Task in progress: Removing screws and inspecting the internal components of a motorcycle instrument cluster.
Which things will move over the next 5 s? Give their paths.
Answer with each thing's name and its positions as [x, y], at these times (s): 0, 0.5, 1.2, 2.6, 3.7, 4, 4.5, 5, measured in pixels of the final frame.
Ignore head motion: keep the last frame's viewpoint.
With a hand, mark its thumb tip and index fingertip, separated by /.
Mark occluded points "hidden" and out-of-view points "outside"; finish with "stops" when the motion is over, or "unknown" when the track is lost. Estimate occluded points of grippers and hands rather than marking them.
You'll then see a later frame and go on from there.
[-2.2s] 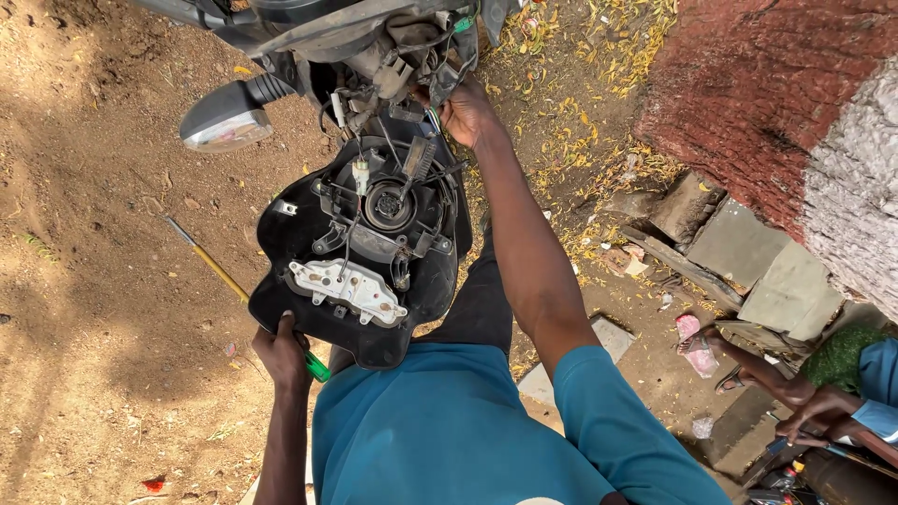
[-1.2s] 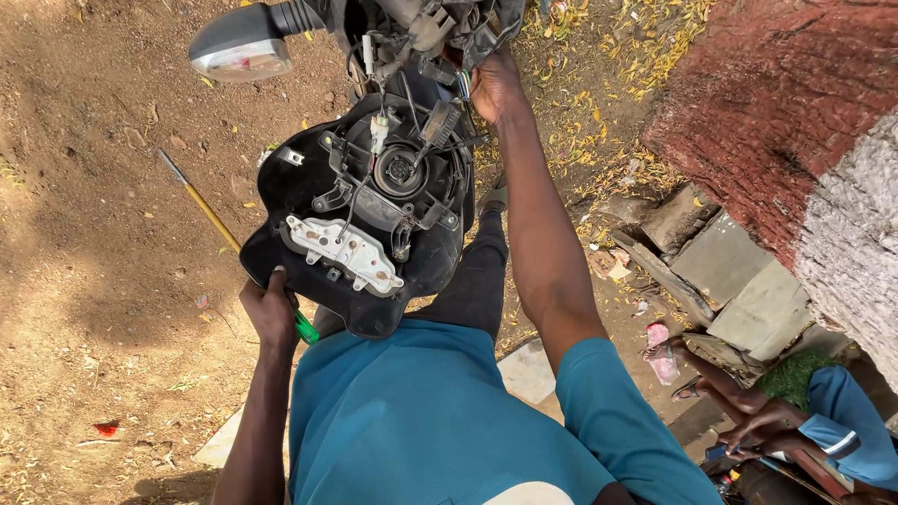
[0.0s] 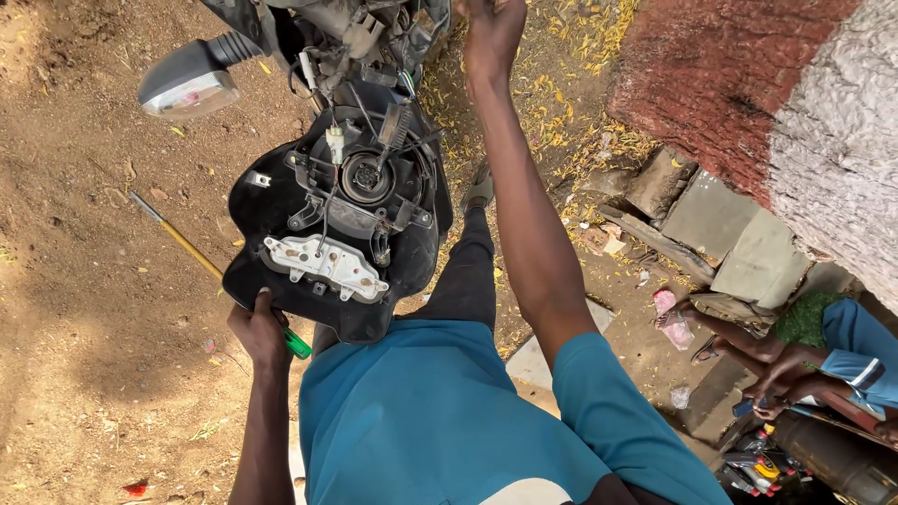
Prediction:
black motorcycle headlight cowl assembly: [341, 213] [344, 214] [292, 232] [353, 221] [315, 205] stops
long yellow screwdriver with green handle: [219, 275] [224, 274] hidden [242, 258] [239, 227] [240, 233] [205, 231] [187, 238]
left hand: [268, 291]/[273, 295] [271, 290]/[276, 292] [226, 287]/[260, 277] [282, 274]/[285, 280] [266, 257]/[266, 257] [269, 259]/[270, 259] [254, 261]/[255, 253] [246, 268]/[244, 252]
right hand: outside/[464, 5] outside [377, 38]/outside outside outside outside outside outside

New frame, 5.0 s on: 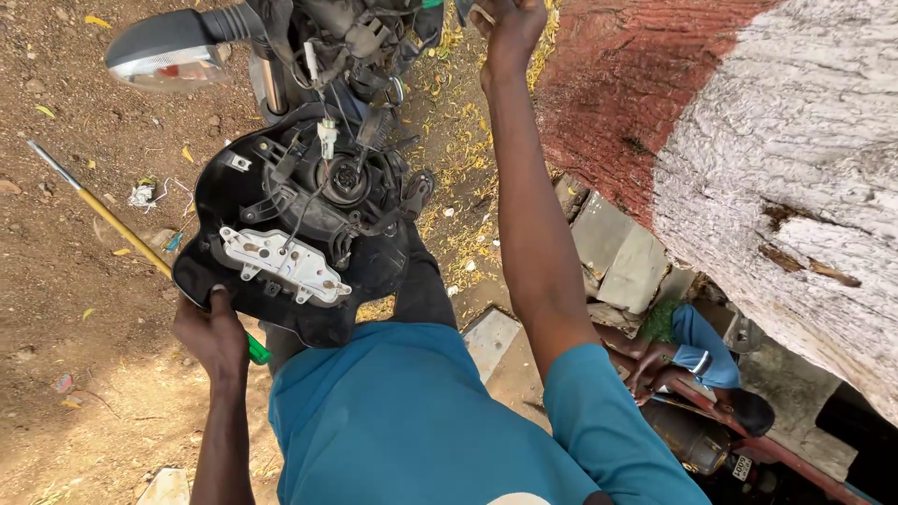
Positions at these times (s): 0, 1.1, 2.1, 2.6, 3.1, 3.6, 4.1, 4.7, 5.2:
long yellow screwdriver with green handle: [149, 254] [160, 258] [153, 269] [141, 265] [149, 268] [145, 267] [145, 265] [150, 268] [166, 272]
left hand: [219, 289]/[215, 271] [226, 292]/[227, 284] [209, 300]/[207, 297] [208, 299]/[210, 297] [218, 298]/[219, 294] [214, 300]/[215, 301] [206, 294]/[205, 301] [210, 296]/[215, 300] [223, 297]/[225, 304]
right hand: outside [428, 48]/[431, 39] [478, 383]/[515, 401] outside [422, 158]/[419, 136] [410, 163]/[407, 147] [384, 188]/[395, 168] [389, 193]/[394, 184] [388, 192]/[403, 177]

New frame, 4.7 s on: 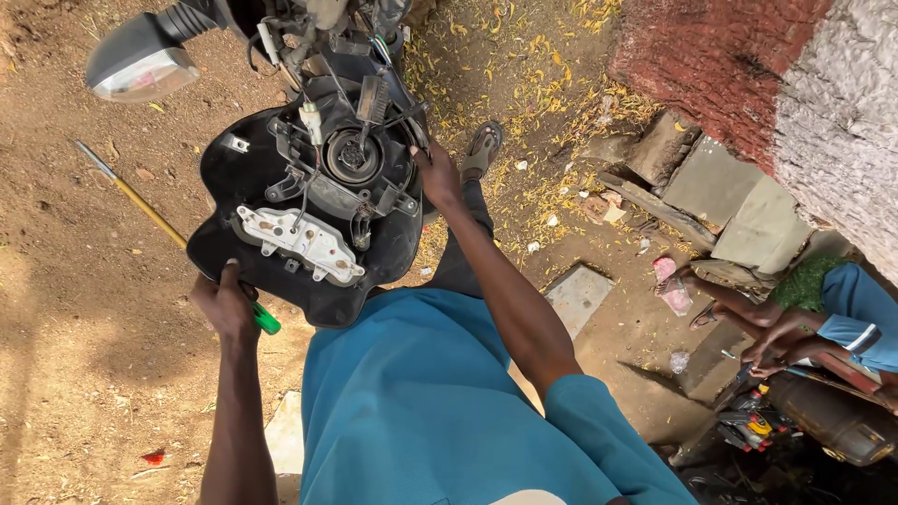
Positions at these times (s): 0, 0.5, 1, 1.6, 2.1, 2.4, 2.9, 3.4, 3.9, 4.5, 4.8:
black motorcycle headlight cowl assembly: [312, 194] [324, 192] [327, 193] [327, 192] [326, 192] [327, 191] [327, 186] [328, 186] [330, 188] [339, 176] [341, 178]
long yellow screwdriver with green handle: [177, 237] [197, 240] [201, 237] [204, 239] [206, 239] [202, 235] [205, 233] [208, 236] [214, 237] [248, 235] [251, 236]
left hand: [235, 261]/[238, 265] [250, 261]/[253, 268] [254, 259]/[257, 263] [255, 260]/[260, 263] [258, 260]/[262, 262] [257, 259]/[261, 263] [256, 257]/[260, 262] [257, 257]/[262, 258] [262, 259]/[267, 265] [289, 255]/[296, 262] [290, 258]/[297, 268]
right hand: [412, 147]/[421, 136] [416, 146]/[436, 126] [439, 138]/[437, 126] [380, 157]/[378, 145] [380, 152]/[377, 142] [378, 143]/[375, 141] [372, 93]/[396, 62] [386, 123]/[381, 96] [390, 121]/[396, 88] [430, 188]/[453, 160] [407, 219]/[419, 202]

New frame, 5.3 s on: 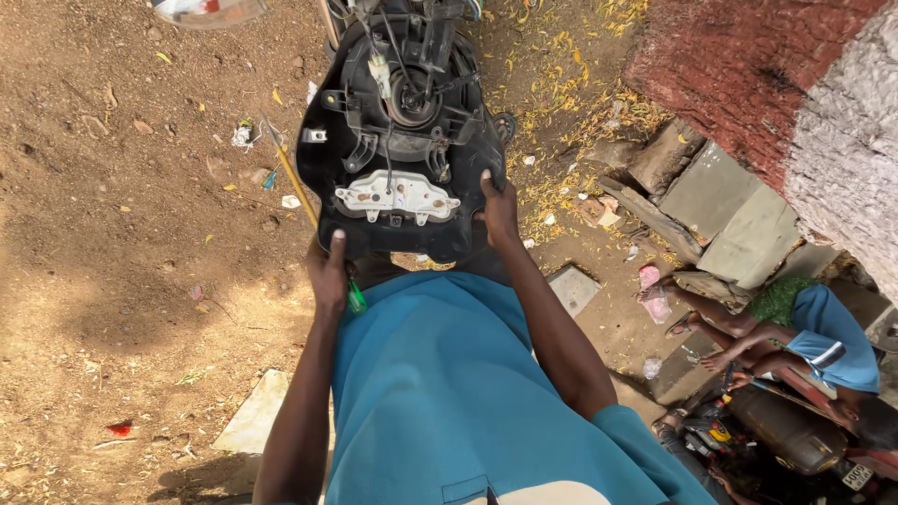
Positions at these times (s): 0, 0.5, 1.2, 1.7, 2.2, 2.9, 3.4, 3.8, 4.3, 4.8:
black motorcycle headlight cowl assembly: [400, 147] [403, 141] [409, 142] [410, 136] [411, 137] [421, 130] stops
long yellow screwdriver with green handle: [310, 212] [305, 192] [289, 143] [291, 152] [281, 145] [307, 143] [322, 150] [319, 144] [311, 139] [293, 145]
left hand: [339, 231]/[343, 235] [344, 217]/[336, 214] [324, 174]/[323, 176] [337, 179]/[329, 186] [327, 173]/[316, 187] [350, 190]/[347, 185] [361, 194]/[355, 195] [357, 189]/[352, 194] [351, 184]/[341, 195] [330, 180]/[325, 183]
right hand: [485, 170]/[480, 172] [491, 154]/[490, 157] [497, 141]/[496, 145] [497, 127]/[499, 129] [491, 141]/[510, 119] [514, 105]/[516, 97] [513, 98]/[519, 85] [513, 111]/[518, 99] [513, 112]/[524, 99] [495, 139]/[522, 112]

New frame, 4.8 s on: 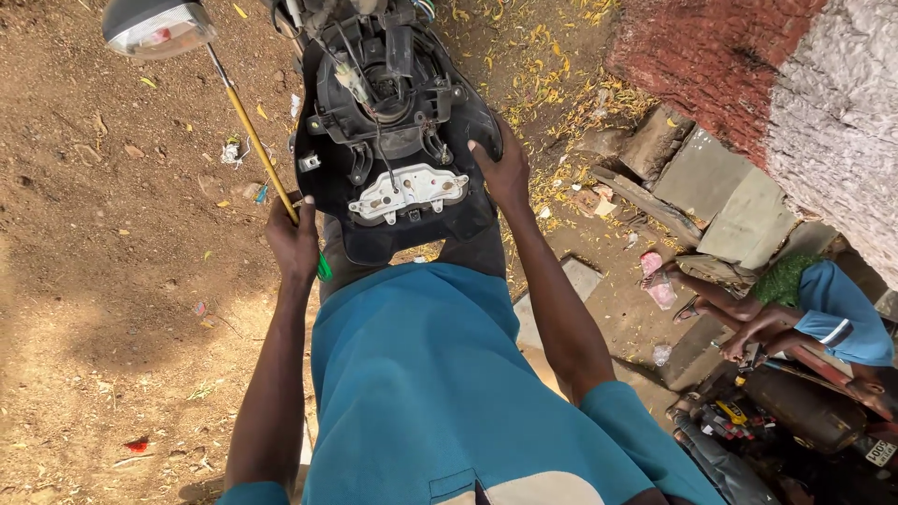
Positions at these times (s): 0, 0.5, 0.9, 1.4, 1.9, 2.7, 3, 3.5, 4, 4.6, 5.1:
long yellow screwdriver with green handle: [269, 167] [259, 170] [262, 167] [272, 158] [286, 158] [267, 183] [244, 178] [235, 151] [463, 185] [425, 51] [396, 38]
left hand: [309, 198]/[305, 201] [292, 202]/[300, 202] [296, 200]/[301, 202] [308, 187]/[308, 200] [325, 192]/[326, 202] [292, 223]/[311, 223] [279, 236]/[303, 237] [242, 173]/[287, 125] [379, 140]/[428, 158] [304, 143]/[266, 133] [316, 156]/[290, 150]
right hand: [471, 143]/[496, 114] [471, 152]/[500, 116] [472, 154]/[497, 116] [485, 140]/[497, 123] [496, 129]/[505, 111] [503, 144]/[514, 122] [522, 150]/[527, 128] [401, 241]/[389, 206] [586, 207]/[554, 219] outside/[481, 23] outside/[441, 7]

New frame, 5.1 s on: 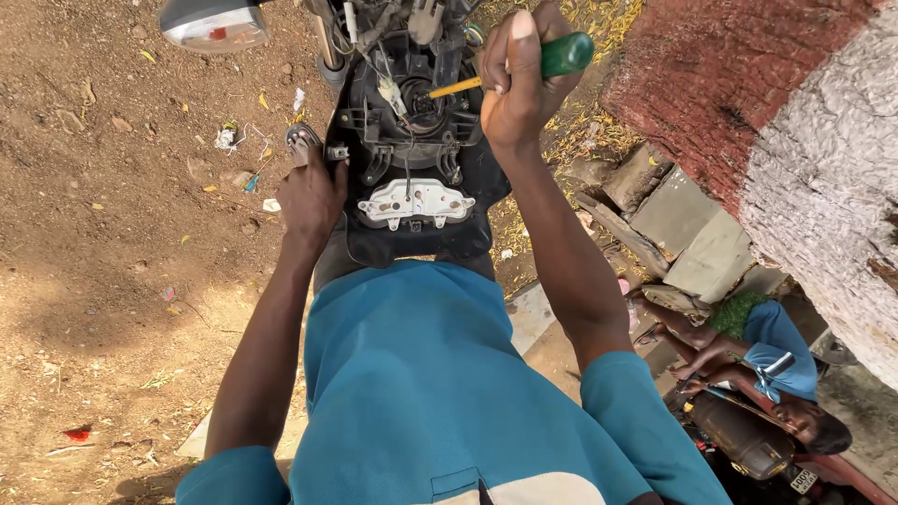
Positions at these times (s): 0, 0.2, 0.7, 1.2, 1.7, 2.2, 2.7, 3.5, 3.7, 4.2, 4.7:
black motorcycle headlight cowl assembly: [417, 154] [416, 152] [417, 152] [400, 166] [389, 187] [401, 188] [401, 198] [412, 191] [413, 189] [401, 183] [395, 194]
long yellow screwdriver with green handle: [480, 81] [477, 79] [477, 76] [465, 75] [455, 83] [463, 97] [453, 92] [459, 88] [460, 87] [449, 78] [452, 85]
left hand: [344, 164]/[318, 154] [336, 164]/[320, 154] [336, 164]/[321, 153] [323, 168]/[310, 144] [327, 171]/[318, 159] [338, 168]/[328, 156] [307, 160]/[288, 157] [342, 156]/[323, 151] stops
right hand: [523, 29]/[524, 61] [522, 28]/[522, 62] [524, 21]/[524, 54] [520, 12]/[523, 43] [504, 13]/[512, 46] [504, 38]/[510, 69] [481, 28]/[487, 61] [469, 34]/[471, 59] [465, 29]/[471, 59] [461, 23]/[461, 45] [467, 27]/[473, 40]

